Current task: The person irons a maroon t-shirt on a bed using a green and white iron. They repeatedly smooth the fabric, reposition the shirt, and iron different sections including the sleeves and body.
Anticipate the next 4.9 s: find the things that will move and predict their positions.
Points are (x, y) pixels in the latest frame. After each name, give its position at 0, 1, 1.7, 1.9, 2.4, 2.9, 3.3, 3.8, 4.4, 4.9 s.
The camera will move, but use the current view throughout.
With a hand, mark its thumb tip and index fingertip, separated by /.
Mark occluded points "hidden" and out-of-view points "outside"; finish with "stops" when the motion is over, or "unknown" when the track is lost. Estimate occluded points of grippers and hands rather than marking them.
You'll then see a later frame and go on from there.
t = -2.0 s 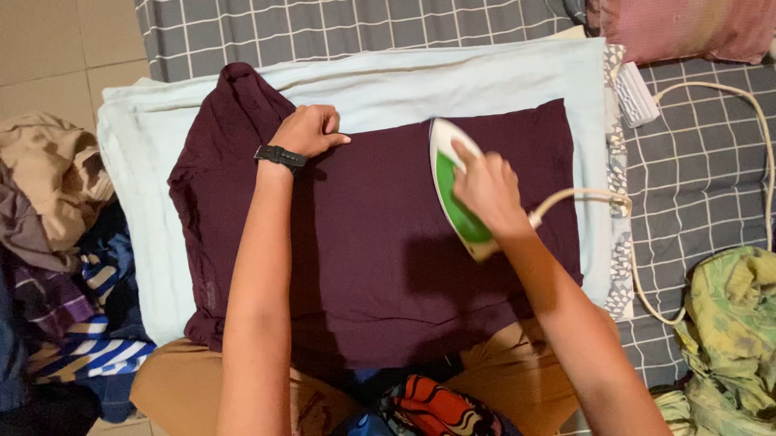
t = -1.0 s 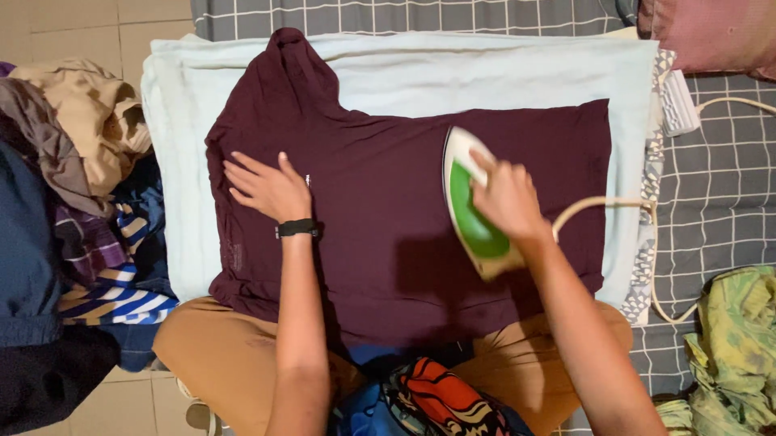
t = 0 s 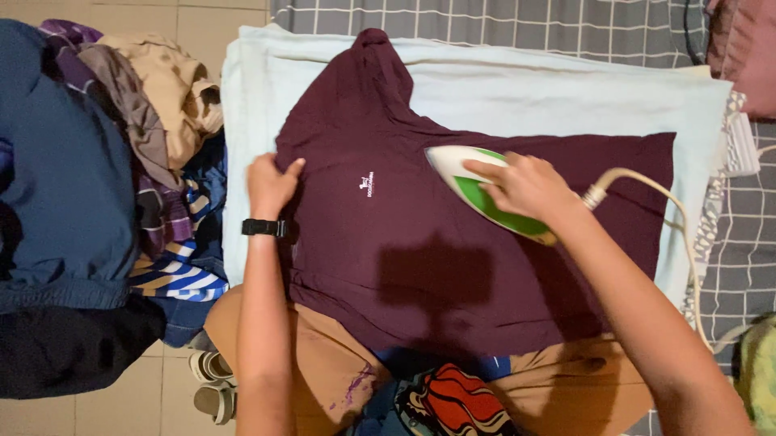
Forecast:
green and white iron: (491, 191) (464, 187) (446, 188) (481, 201) (460, 217) (436, 224) (359, 206) (327, 188) (323, 180) (428, 164)
maroon t-shirt: (455, 230) (445, 230) (449, 231) (448, 232) (433, 231) stops
left hand: (300, 158)/(278, 163) (271, 153)/(250, 160) (321, 185)/(306, 191) (312, 191)/(307, 198) (339, 220)/(295, 165) (316, 234)/(280, 161) (303, 172)/(267, 144) (305, 195)/(271, 152) (309, 194)/(270, 150) (307, 192)/(267, 147)
right hand: (485, 186)/(464, 162) (456, 195)/(426, 183) (440, 194)/(409, 182) (477, 206)/(445, 196) (454, 222)/(425, 211) (428, 225)/(399, 215) (350, 197)/(325, 175) (315, 176)/(297, 148) (307, 166)/(283, 140) (424, 162)/(389, 149)

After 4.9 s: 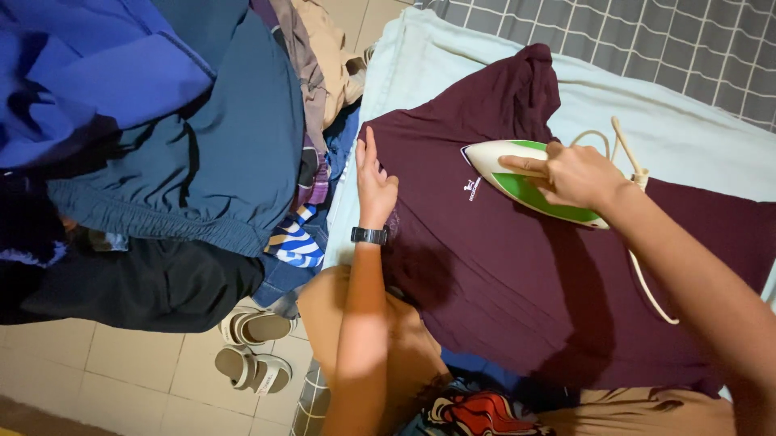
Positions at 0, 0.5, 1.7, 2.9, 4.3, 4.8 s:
green and white iron: (536, 182) (500, 166) (482, 154) (578, 194) outside (773, 418)
maroon t-shirt: (546, 260) (546, 260) (553, 260) (576, 260) stops
left hand: (391, 181)/(367, 127) (390, 146)/(361, 108) (443, 75)/(434, 71) (460, 192)/(419, 142) outside outside
right hand: (532, 179)/(497, 158) (496, 167)/(463, 147) (473, 150)/(450, 126) (575, 191)/(553, 159) outside outside

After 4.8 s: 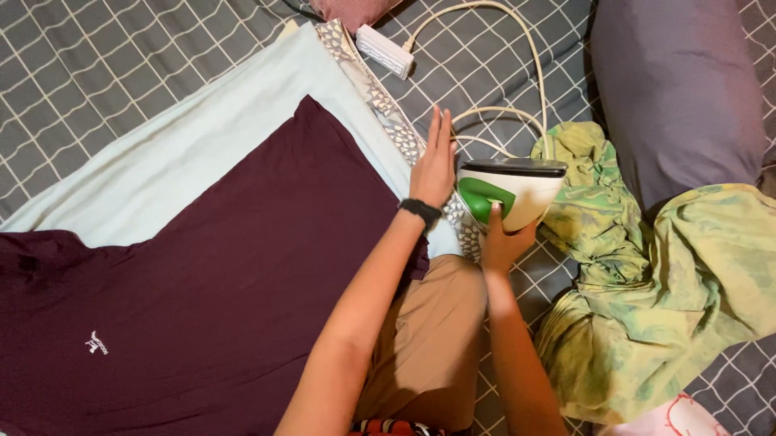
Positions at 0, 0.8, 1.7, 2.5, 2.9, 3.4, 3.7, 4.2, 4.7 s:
green and white iron: (509, 194) (486, 180) stops
maroon t-shirt: (206, 309) (202, 306) (242, 336) (248, 338) (260, 333) (248, 338) (241, 343) (250, 342) (248, 345)
left hand: (451, 145)/(445, 111) (82, 371)/(29, 401) outside (108, 272)/(92, 253) (129, 262)/(107, 261) (113, 271)/(100, 278) (91, 253)/(98, 254) (77, 256)/(67, 251) (109, 341)/(115, 349)
right hand: (495, 204)/(520, 197) (371, 197)/(385, 166) (369, 212)/(362, 193) (185, 271)/(193, 252) (207, 259)/(218, 246) (204, 254)/(216, 250) (203, 251)/(211, 252) (206, 252)/(193, 236) (130, 218)/(140, 216)

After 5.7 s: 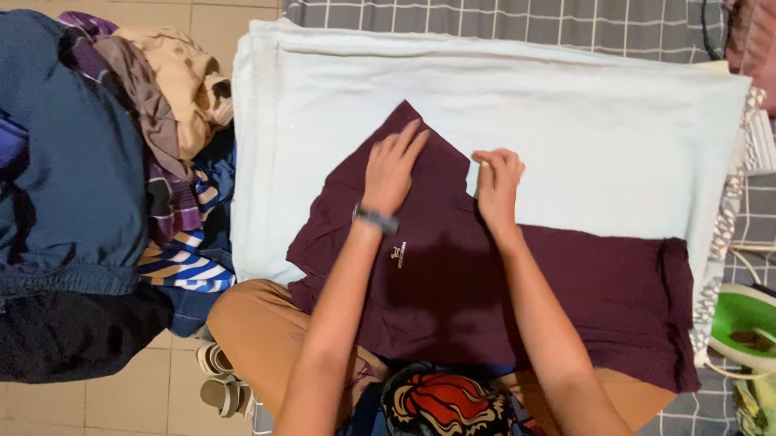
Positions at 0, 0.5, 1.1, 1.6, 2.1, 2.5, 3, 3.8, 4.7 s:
green and white iron: (743, 327) (743, 327) (743, 327) (743, 327) (743, 327) (743, 327) outside (487, 188) (470, 161)
left hand: (402, 160)/(420, 132) (407, 134)/(411, 120) (393, 124)/(388, 111) (409, 111)/(405, 95) (463, 188)/(439, 144) (681, 326)/(686, 275) (680, 358)/(703, 342) (468, 230)/(459, 200) (421, 182)/(398, 143)
right hand: (479, 166)/(473, 156) (465, 174)/(468, 174) (470, 182)/(468, 180) (469, 178)/(474, 169) (488, 208)/(484, 192) (689, 393)/(751, 429) (712, 350)/(767, 368) (479, 181)/(465, 142) (473, 157)/(446, 131)

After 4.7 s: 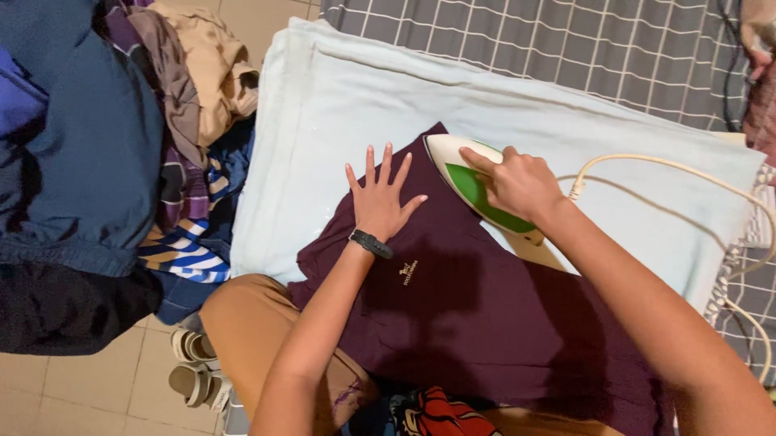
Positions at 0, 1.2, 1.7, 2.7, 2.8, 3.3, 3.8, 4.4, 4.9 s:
green and white iron: (485, 184) (468, 175) (468, 174) (428, 177) (438, 184) (463, 217) (453, 216) (444, 210) (452, 204)
left hand: (425, 197)/(407, 154) (362, 193)/(346, 186) (360, 197)/(348, 193) (362, 194)/(344, 198) (416, 224)/(403, 225) (487, 265)/(488, 225) (480, 265)/(480, 237) (488, 255)/(481, 245) (475, 255)/(475, 224)
right hand: (482, 178)/(458, 149) (462, 179)/(434, 163) (459, 190)/(427, 175) (407, 185)/(380, 171) (417, 181)/(396, 167) (446, 208)/(434, 183) (438, 217)/(423, 189) (437, 220)/(417, 193) (438, 204)/(423, 179)

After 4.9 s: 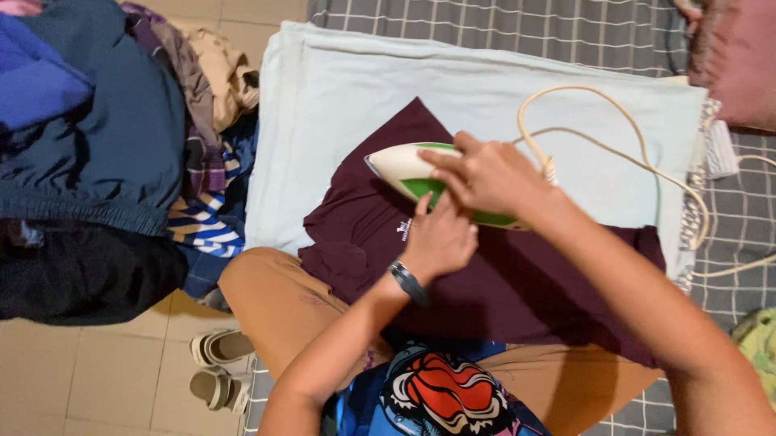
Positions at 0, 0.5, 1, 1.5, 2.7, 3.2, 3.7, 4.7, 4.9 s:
green and white iron: (449, 184) (417, 161) (414, 168) (440, 167) (453, 151) (504, 155) (505, 167) (526, 172) (542, 177)
maroon t-shirt: (479, 264) (485, 272) (492, 282) (494, 282) (488, 281) (483, 279) (488, 278) stops
left hand: (473, 227)/(471, 198) (356, 180)/(347, 190) (349, 191)/(350, 202) (345, 191)/(347, 203) (337, 191)/(340, 207) (330, 187)/(331, 204) (400, 137)/(389, 139) (442, 155)/(439, 143) (468, 180)/(462, 163)
right hand: (433, 176)/(417, 155) (397, 169)/(385, 145) (398, 183)/(383, 160) (425, 185)/(411, 166) (434, 141)/(430, 116) (487, 140)/(486, 113) (495, 153)/(494, 122) (517, 163)/(518, 132) (534, 165)/(538, 133)

